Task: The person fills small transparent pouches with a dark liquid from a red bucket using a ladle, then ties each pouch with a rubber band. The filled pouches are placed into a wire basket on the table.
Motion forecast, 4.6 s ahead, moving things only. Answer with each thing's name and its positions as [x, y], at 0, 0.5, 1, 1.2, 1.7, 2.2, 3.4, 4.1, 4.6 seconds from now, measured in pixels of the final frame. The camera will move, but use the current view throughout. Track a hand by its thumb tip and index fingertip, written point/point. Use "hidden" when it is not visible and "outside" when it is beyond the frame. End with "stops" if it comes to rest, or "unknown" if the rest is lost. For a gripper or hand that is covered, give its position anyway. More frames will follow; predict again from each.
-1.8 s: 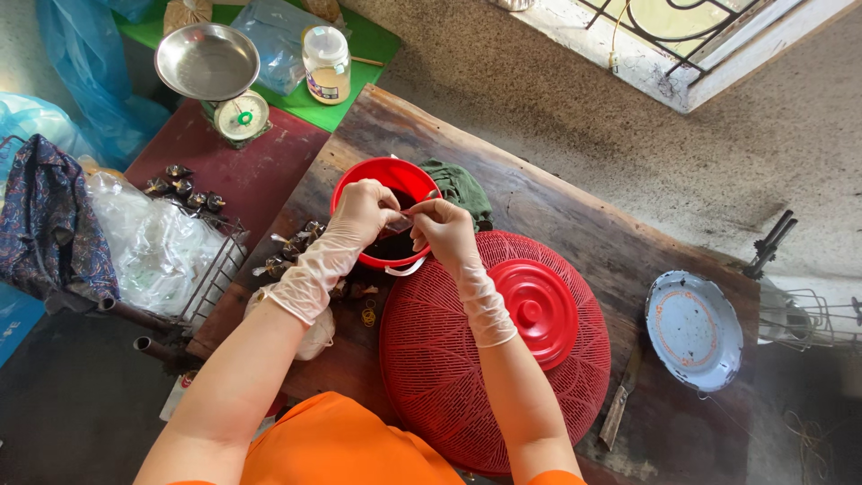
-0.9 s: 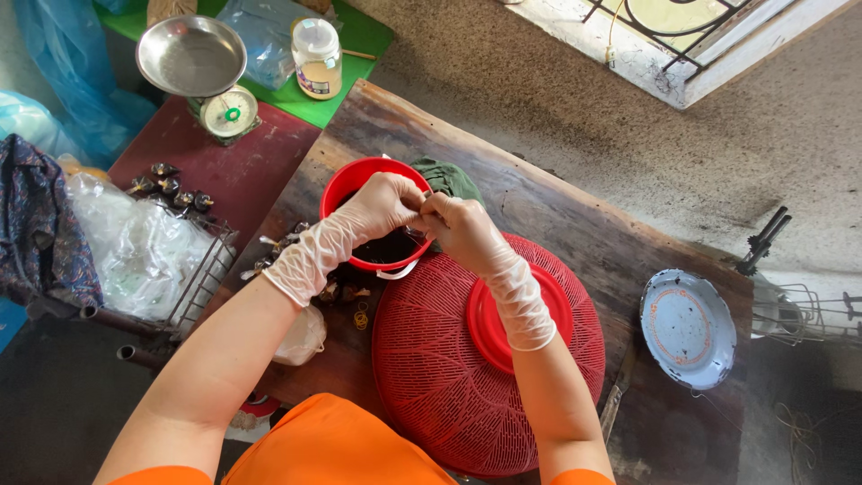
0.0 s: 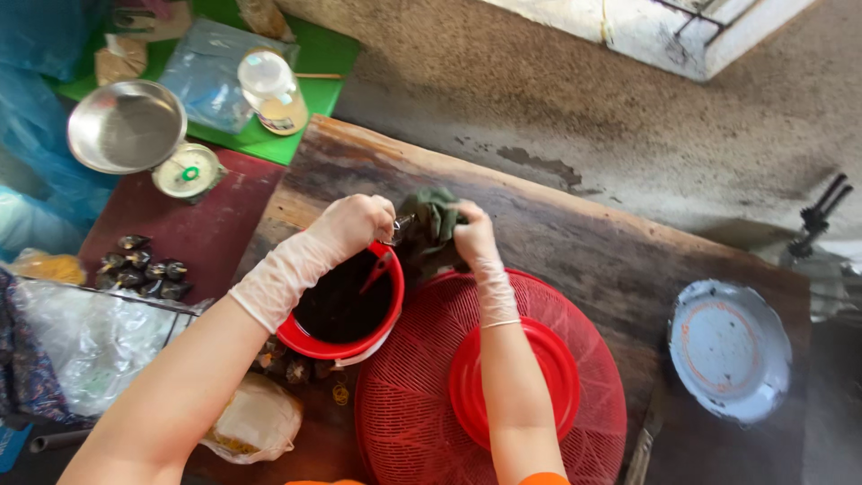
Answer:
small pouch of dark liquid: [403, 225] [428, 234] [299, 254] [239, 300] [213, 351] [226, 353] [268, 404] [292, 390] [379, 400]
dark green cloth: [431, 226] [450, 251] [431, 255] stops
yellow rubber band: hidden hidden hidden hidden hidden hidden [298, 365] [328, 373] hidden
left hand: [384, 233]/[385, 237] [429, 232]/[433, 224] [296, 246]/[289, 241] [243, 285]/[235, 278] [210, 333]/[198, 327] [229, 335]/[218, 324] [279, 391]/[273, 379] [308, 375]/[292, 364] [400, 355]/[375, 343]
right hand: [454, 222]/[446, 205] [453, 243]/[447, 223] [396, 337]/[392, 325] [339, 389]/[338, 385] [367, 347]/[370, 346] [363, 351]/[360, 351] [309, 365]/[316, 358] [371, 375]/[358, 381] [399, 344]/[393, 359]

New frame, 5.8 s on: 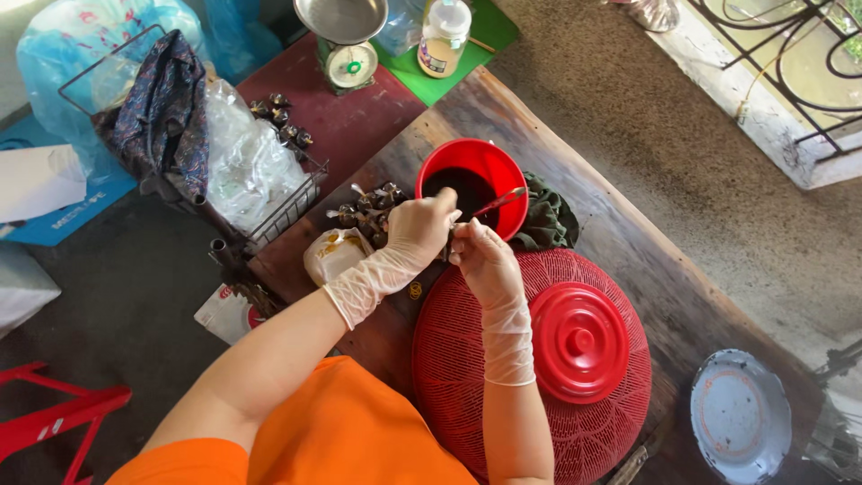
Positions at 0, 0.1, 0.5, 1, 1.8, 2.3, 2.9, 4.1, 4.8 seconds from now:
small pouch of dark liquid: [446, 247] [430, 239] [424, 216] [432, 218] [438, 226] [421, 245] [424, 252] hidden hidden
bunch of tied dark pouches: hidden hidden hidden hidden hidden hidden hidden [396, 193] [263, 151]
left hand: [456, 210]/[446, 211] [439, 204]/[433, 210] [416, 199]/[430, 207] [420, 203]/[433, 207] [441, 209]/[428, 214] [442, 234]/[432, 221] [412, 245]/[407, 232] [398, 231]/[384, 199] outside/[1, 206]
right hand: [479, 223]/[464, 222] [459, 225]/[448, 217] [420, 227]/[418, 216] [438, 229]/[440, 223] [457, 227]/[442, 205] [432, 243]/[431, 228] [426, 261]/[441, 248] [415, 182]/[400, 183] [268, 120]/[258, 126]

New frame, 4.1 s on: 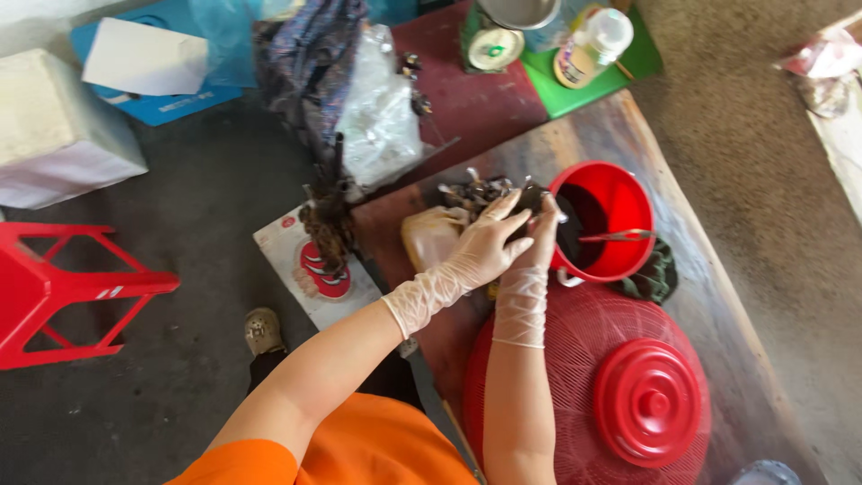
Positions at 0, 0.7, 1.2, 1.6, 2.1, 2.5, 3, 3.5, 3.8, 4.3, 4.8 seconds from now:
bunch of tied dark pouches: [532, 202] [425, 111] [434, 27] [437, 23] [429, 51] [453, 90] [458, 149] hidden hidden hidden hidden
bunch of tied dark pouches: hidden hidden hidden hidden hidden hidden [526, 116] [526, 116] [514, 151] [497, 199] [525, 119]
left hand: [525, 241]/[523, 205] [154, 58]/[177, 68] outside outside outside [432, 12]/[432, 23] [445, 85]/[442, 94] [428, 111]/[450, 115] [476, 120]/[493, 122] [478, 162]/[497, 170] [518, 132]/[515, 156]
right hand: [551, 198]/[533, 193] [450, 85]/[431, 85] [463, 9]/[445, 11] [466, 10]/[451, 12] [460, 42]/[449, 47] [476, 81]/[471, 90] [453, 145]/[460, 152] [473, 76]/[481, 86] [519, 133]/[519, 151] [515, 221]/[518, 239] [530, 141]/[532, 143]

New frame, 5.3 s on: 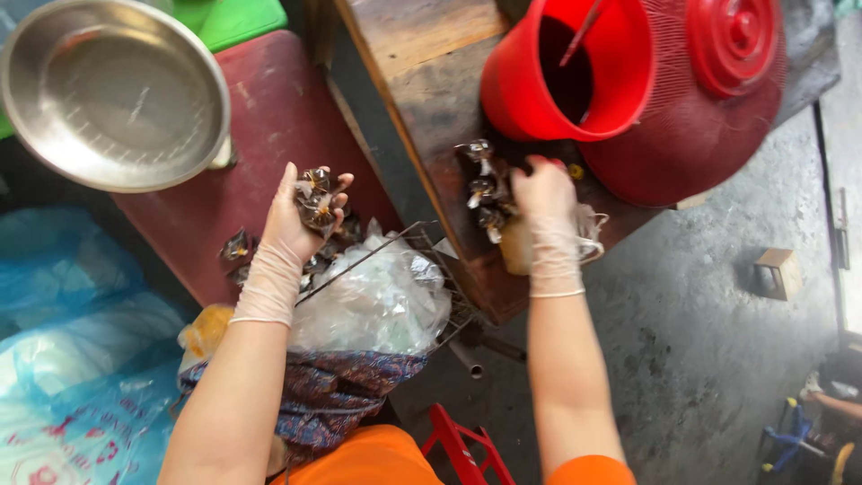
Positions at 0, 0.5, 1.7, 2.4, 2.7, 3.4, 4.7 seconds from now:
bunch of tied dark pouches: [317, 199] [252, 219] [164, 257] [276, 257] [302, 248] [313, 255] [289, 291]
small pouch of dark liquid: [523, 175] [569, 167] [297, 235] [299, 213] [286, 206] stops
left hand: [290, 162]/[324, 170] [227, 185]/[263, 191] [146, 231]/[184, 225] [275, 227]/[291, 235] [305, 229]/[312, 232] [311, 250]/[309, 238] [275, 284]/[269, 294]
right hand: [511, 169]/[523, 160] [561, 175]/[575, 161] [314, 240]/[303, 225] [321, 218]/[324, 205] [317, 228]/[319, 215] [339, 244]/[323, 236] [317, 287]/[312, 291]

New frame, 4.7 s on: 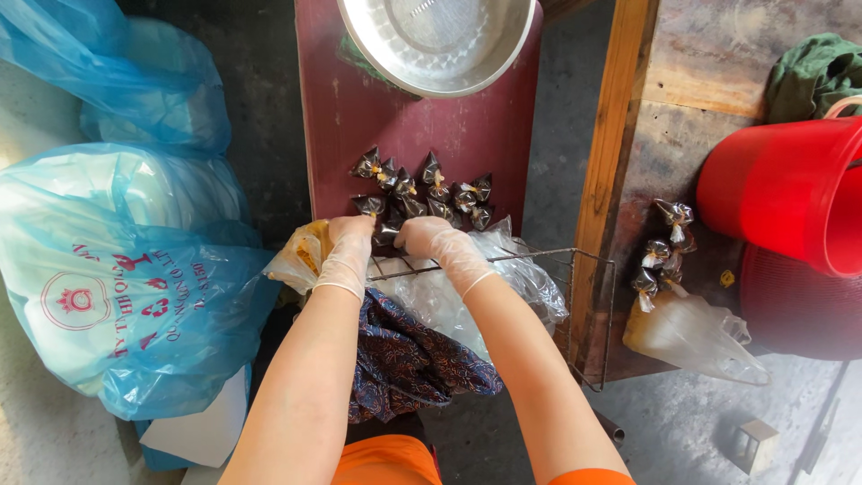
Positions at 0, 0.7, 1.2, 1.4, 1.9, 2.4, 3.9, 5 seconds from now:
bunch of tied dark pouches: [652, 268] [652, 268] [652, 268] [652, 268] [648, 251] [644, 234] [454, 211] hidden
small pouch of dark liquid: [675, 214] [675, 214] [675, 214] [675, 214] [675, 214] [675, 214] [675, 214] [682, 198]
left hand: [361, 220]/[348, 226] [373, 225]/[366, 224] [375, 218]/[361, 185] [376, 218]/[367, 187] [375, 220]/[358, 193] [372, 212]/[355, 189] [346, 180]/[346, 196] [369, 176]/[354, 165]
right hand: [411, 245]/[400, 246] [391, 223]/[393, 223] [385, 235]/[387, 236] [383, 227]/[383, 228] [616, 210]/[626, 199] [626, 229]/[683, 213] [454, 235]/[441, 204] [664, 194]/[680, 182]

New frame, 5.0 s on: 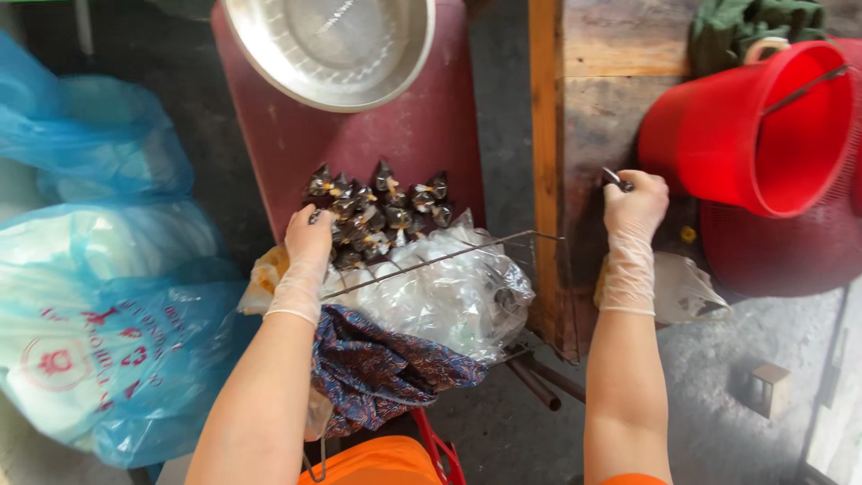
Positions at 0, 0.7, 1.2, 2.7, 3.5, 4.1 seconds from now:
small pouch of dark liquid: [617, 181] [388, 194] hidden hidden hidden hidden
plastic bag of rubber bands: [673, 288] [673, 288] [673, 288] [624, 305] [612, 248] [603, 228]
left hand: [324, 211]/[310, 203] [329, 225]/[327, 220] [292, 206]/[310, 251] [666, 363]/[657, 351] [665, 236]/[645, 225] [707, 226]/[689, 212]
right hand: [604, 179]/[616, 166] [404, 198]/[393, 181] [502, 225]/[491, 240] [717, 484]/[717, 478] [802, 291]/[776, 287] [601, 233]/[598, 217]

